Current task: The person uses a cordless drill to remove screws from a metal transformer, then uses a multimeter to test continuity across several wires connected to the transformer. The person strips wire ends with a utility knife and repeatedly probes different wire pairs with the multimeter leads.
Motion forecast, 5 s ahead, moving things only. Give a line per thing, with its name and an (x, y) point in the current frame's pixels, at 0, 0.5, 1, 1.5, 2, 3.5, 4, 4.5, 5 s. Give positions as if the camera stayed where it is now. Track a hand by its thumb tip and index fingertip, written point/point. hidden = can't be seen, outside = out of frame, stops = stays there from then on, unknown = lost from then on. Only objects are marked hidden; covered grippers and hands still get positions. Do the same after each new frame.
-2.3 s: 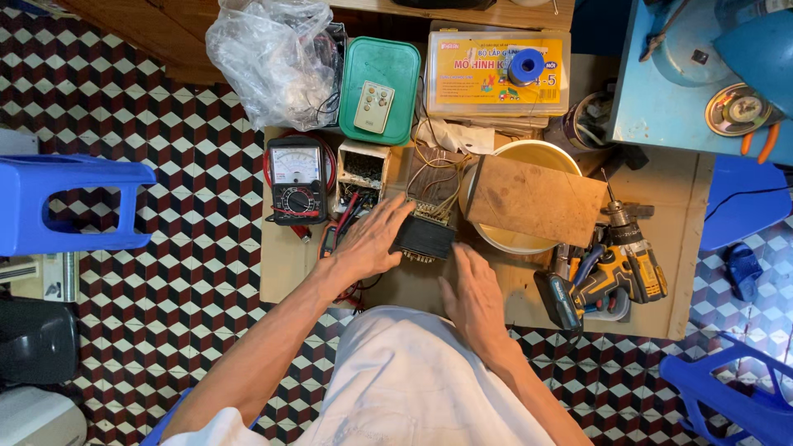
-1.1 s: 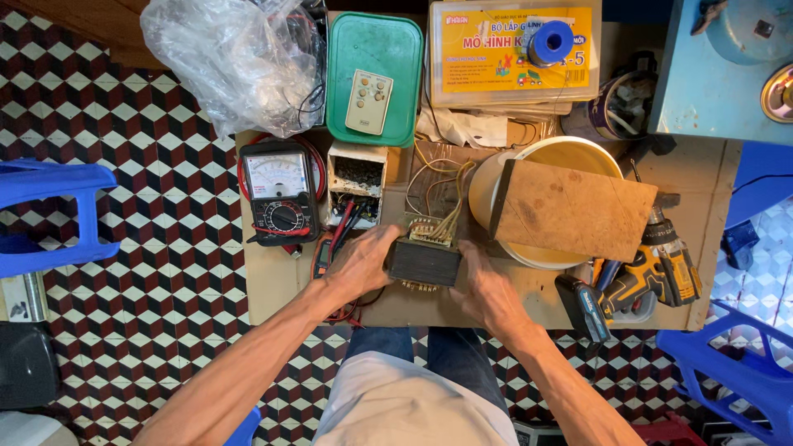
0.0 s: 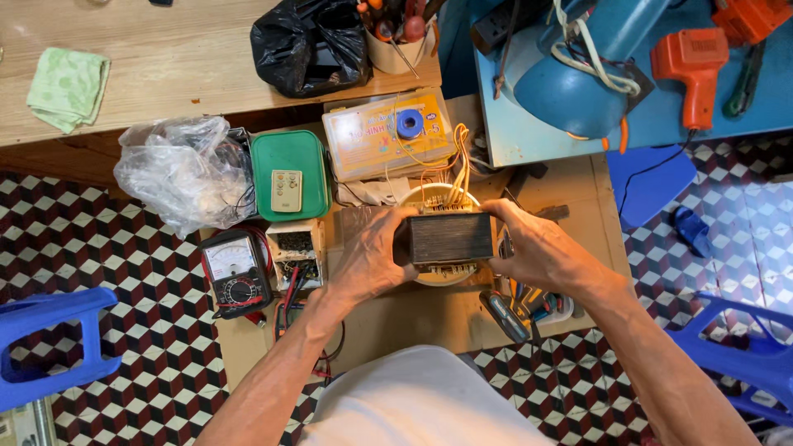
metal transformer with yellow wires: (449, 239) (445, 234) (445, 228) (436, 236) (438, 229) (458, 243) (475, 246) (467, 250) (467, 245)
yellow and black cordless drill: (530, 297) (530, 297) (530, 297) (530, 297) (530, 297) (530, 297) (556, 273) (561, 280) (712, 425)
thin brown rectangular board: (468, 251) (468, 251) (468, 251) (468, 251) (474, 234) (488, 223) stops
left hand: (415, 267)/(412, 216) (422, 274)/(423, 207) (409, 278)/(409, 204) (417, 291)/(420, 222) (395, 275)/(371, 223) (460, 279)/(407, 245) (464, 276)/(422, 243) (450, 286)/(413, 243) (458, 286)/(417, 247)
right hand: (489, 259)/(485, 206) (522, 351)/(541, 328) (520, 333)/(529, 316) (506, 263)/(489, 250) (487, 251)/(471, 242) (558, 273)/(549, 281) (531, 279)/(524, 284) (530, 282)/(527, 280) (654, 388)/(641, 343)

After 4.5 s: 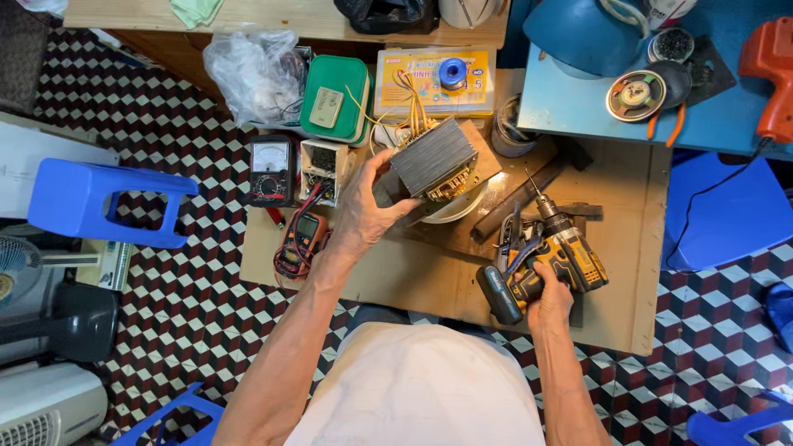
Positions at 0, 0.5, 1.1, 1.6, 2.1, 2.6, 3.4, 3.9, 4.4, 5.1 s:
yellow and black cordless drill: (558, 258) (607, 359) (472, 346) (467, 343) (468, 345) (459, 340) (461, 341) (461, 338) (522, 335) (501, 325)
right hand: (538, 266)/(538, 265) (584, 360)/(601, 323) (479, 346)/(484, 315) (474, 345)/(476, 314) (475, 348)/(477, 315) (462, 348)/(471, 315) (467, 344)/(471, 313) (464, 339)/(470, 309) (491, 335)/(512, 314) (478, 328)/(483, 302)

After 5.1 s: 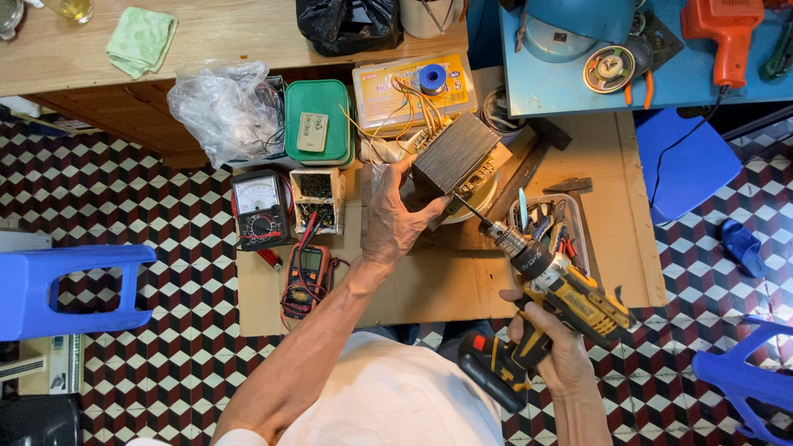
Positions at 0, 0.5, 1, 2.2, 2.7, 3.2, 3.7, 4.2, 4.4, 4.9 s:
yellow and black cordless drill: (560, 300) (567, 290) (559, 302) (559, 299) (556, 310) (552, 305) (545, 307) (557, 303) stops
left hand: (450, 201)/(417, 158) (444, 199)/(411, 158) (444, 188)/(411, 165) (444, 186)/(412, 165) (446, 185)/(413, 161) (444, 184)/(413, 161) (444, 185)/(413, 162) (453, 205)/(413, 158) (446, 210)/(414, 162) (447, 207)/(411, 164)
right hand: (534, 310)/(527, 285) (531, 304)/(529, 276) (524, 313)/(521, 284) (528, 309)/(527, 289) (520, 321)/(514, 294) (526, 310)/(519, 293) (523, 312)/(514, 293) (540, 312)/(518, 281) (540, 312)/(518, 282) (529, 315)/(511, 286)

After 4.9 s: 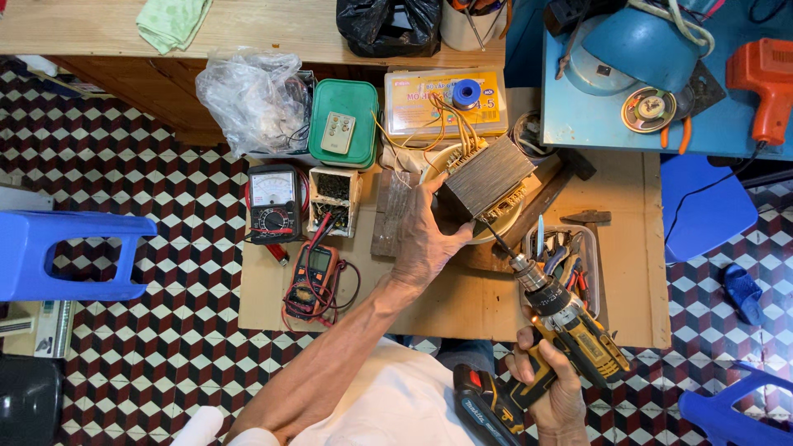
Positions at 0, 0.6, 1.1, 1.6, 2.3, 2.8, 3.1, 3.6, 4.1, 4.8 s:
metal transformer with yellow wires: (488, 181) (487, 179) (486, 180) (485, 179) (486, 175) (493, 170) stops
yellow and black cordless drill: (572, 337) (578, 338) (578, 338) (576, 342) (568, 336) (618, 311) (615, 296) (611, 290) (608, 289) (607, 283)
left hand: (473, 224)/(443, 176) (473, 224)/(443, 176) (472, 223)/(441, 176) (472, 221)/(440, 176) (474, 216)/(445, 174) (519, 193)/(503, 136) (518, 173)/(514, 126) (515, 173)/(512, 130) (509, 175)/(511, 130) (516, 169)/(509, 129)
right hand: (543, 344)/(527, 311) (540, 342)/(530, 311) (536, 340)/(533, 307) (533, 339)/(534, 315) (528, 338)/(523, 315) (583, 316)/(576, 293) (581, 302)/(573, 277) (576, 295)/(569, 270) (573, 296)/(566, 269) (584, 287)/(569, 264)

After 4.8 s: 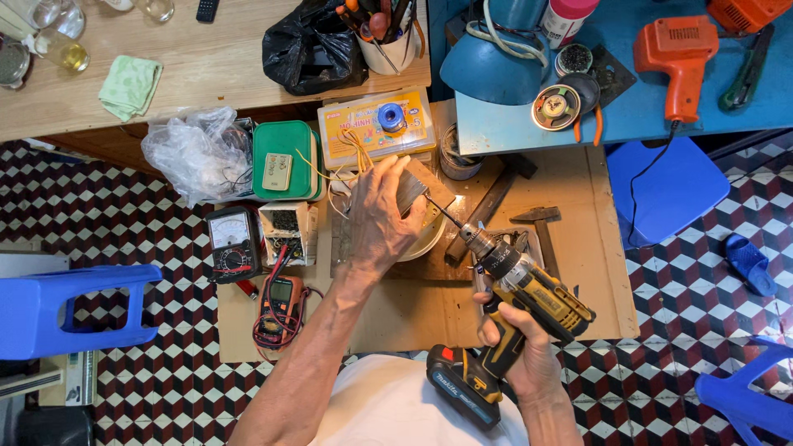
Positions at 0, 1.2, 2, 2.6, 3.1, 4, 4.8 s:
metal transformer with yellow wires: (394, 196) (396, 205) (392, 207) (380, 224) (381, 227) (363, 217) (380, 213)
yellow and black cordless drill: (532, 300) (535, 311) (635, 301) (607, 232) (603, 230) (617, 223) (617, 223)
left hand: (419, 198)/(404, 159) (387, 183)/(395, 168) (376, 219)/(340, 195) (379, 241)/(359, 227) (380, 245)/(359, 228) (356, 157)/(375, 149) (352, 225)/(358, 215)
right hand: (505, 307)/(496, 282) (498, 321)/(498, 297) (607, 295)/(608, 280) (592, 238)/(584, 236) (583, 263)/(604, 257) (351, 249)/(385, 179) (375, 254)/(403, 183)

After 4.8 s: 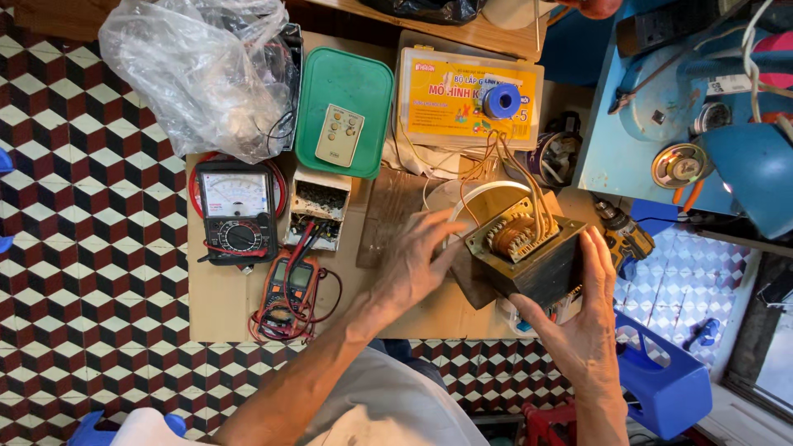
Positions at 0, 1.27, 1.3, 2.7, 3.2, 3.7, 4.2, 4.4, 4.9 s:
metal transformer with yellow wires: (530, 251) (536, 255) (535, 253) (540, 269) (518, 262) (522, 265) (536, 260) (535, 256) (532, 253)
left hand: (461, 241)/(460, 223) (483, 201)/(480, 187) (480, 200)/(478, 186) (458, 315)/(427, 262) (494, 303)/(464, 230) (490, 309)/(467, 233) (497, 304)/(485, 248) (499, 295)/(484, 247) (496, 294)/(484, 249)
right hand: (514, 300)/(589, 232) (506, 299)/(601, 229) (506, 299)/(602, 230) (503, 302)/(600, 236) (499, 297)/(582, 221) (494, 296)/(580, 227) (605, 324)/(626, 299) (548, 340)/(562, 317) (549, 321)/(558, 297)

